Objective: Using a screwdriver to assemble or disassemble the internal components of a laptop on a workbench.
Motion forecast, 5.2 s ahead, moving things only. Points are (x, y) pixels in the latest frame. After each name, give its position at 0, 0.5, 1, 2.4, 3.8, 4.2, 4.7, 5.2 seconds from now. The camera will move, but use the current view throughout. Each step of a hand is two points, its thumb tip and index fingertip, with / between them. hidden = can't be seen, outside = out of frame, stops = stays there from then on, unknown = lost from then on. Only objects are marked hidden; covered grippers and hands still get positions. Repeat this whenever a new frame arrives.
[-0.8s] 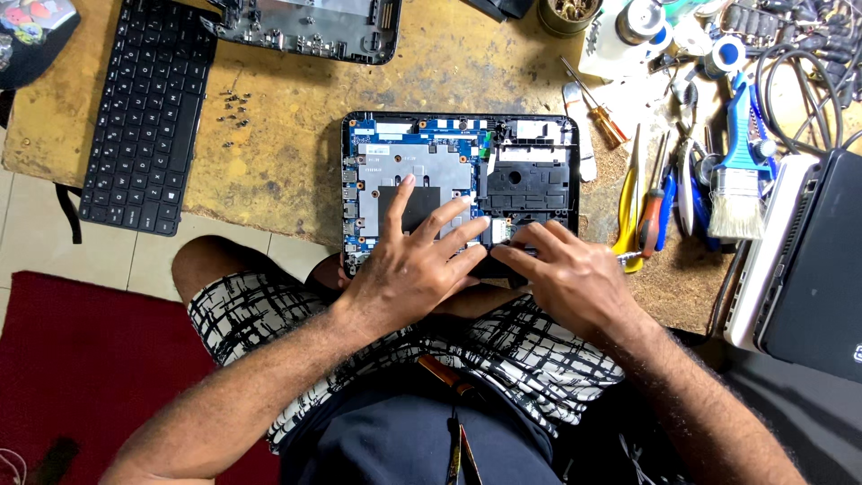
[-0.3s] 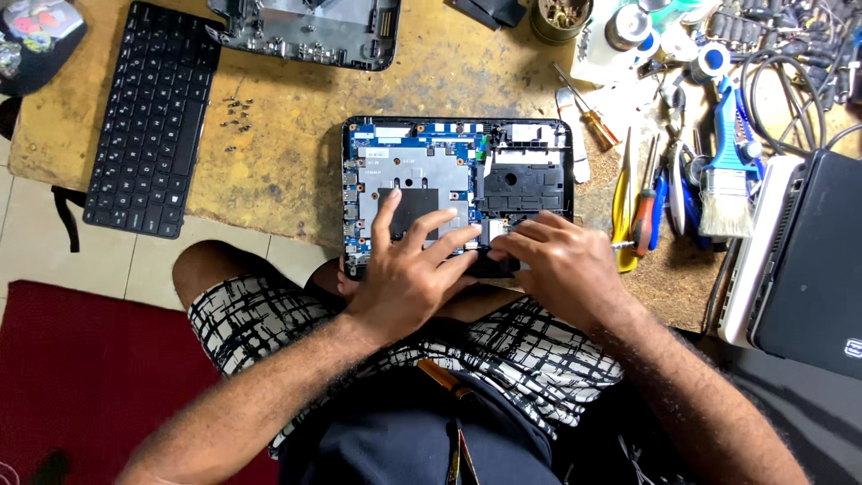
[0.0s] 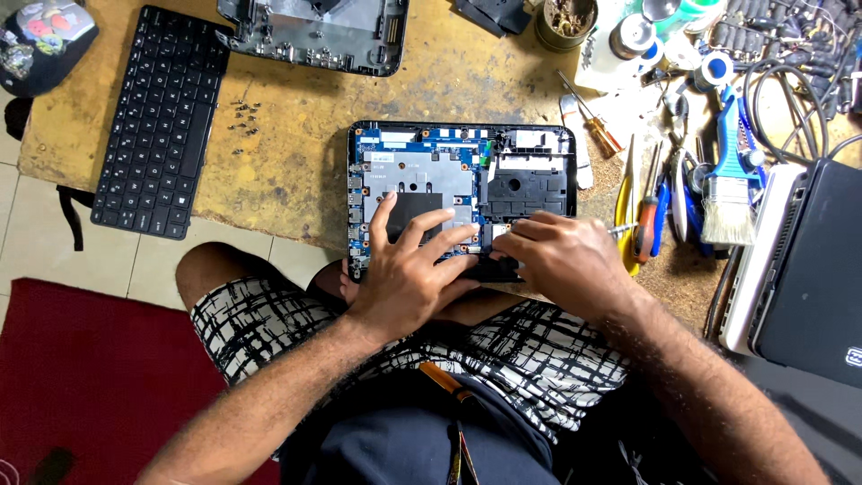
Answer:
black square drive plate: (326, 5) (326, 5) (326, 5) (326, 5) (530, 187) (525, 190) stops
slim metal screwdriver: (617, 230) (636, 254) (635, 262) (421, 76) hidden hidden (671, 186) (668, 199)
left hand: (474, 282)/(468, 261) (480, 283)/(486, 257) (483, 280)/(493, 256) (325, 183)/(334, 177) (400, 168)/(405, 166) (489, 214)/(497, 173) (496, 216)/(498, 177) (498, 213)/(501, 179)
right hand: (515, 261)/(503, 247) (542, 266)/(521, 259) (543, 269)/(512, 268) (383, 85)/(397, 62) (549, 217)/(539, 169) (542, 217)/(529, 174) (553, 217)/(538, 177) (562, 222)/(535, 180)

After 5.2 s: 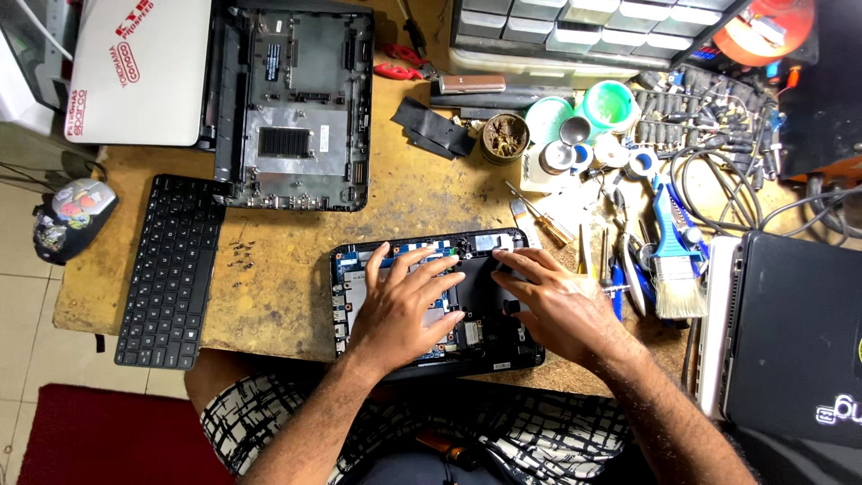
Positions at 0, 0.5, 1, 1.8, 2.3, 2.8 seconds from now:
black square drive plate: (485, 284) (487, 285) (485, 283) (462, 296) stops
black laptop bottom cover: (296, 108) (296, 108) (296, 108) (296, 108) (298, 106) (374, 81)
slim metal screwdriver: (610, 288) (538, 314) (533, 313) (444, 240) (386, 150) (492, 163)
left hand: (462, 314)/(462, 282) (465, 321)/(469, 285) (461, 316)/(471, 284) (293, 285)/(302, 294) (295, 284)/(304, 302) (229, 293)/(216, 225)
right hand: (523, 314)/(493, 279) (523, 317)/(522, 279) (514, 315)/(525, 275) (413, 248)/(406, 226) (361, 167)/(368, 158) (465, 165)/(469, 144)

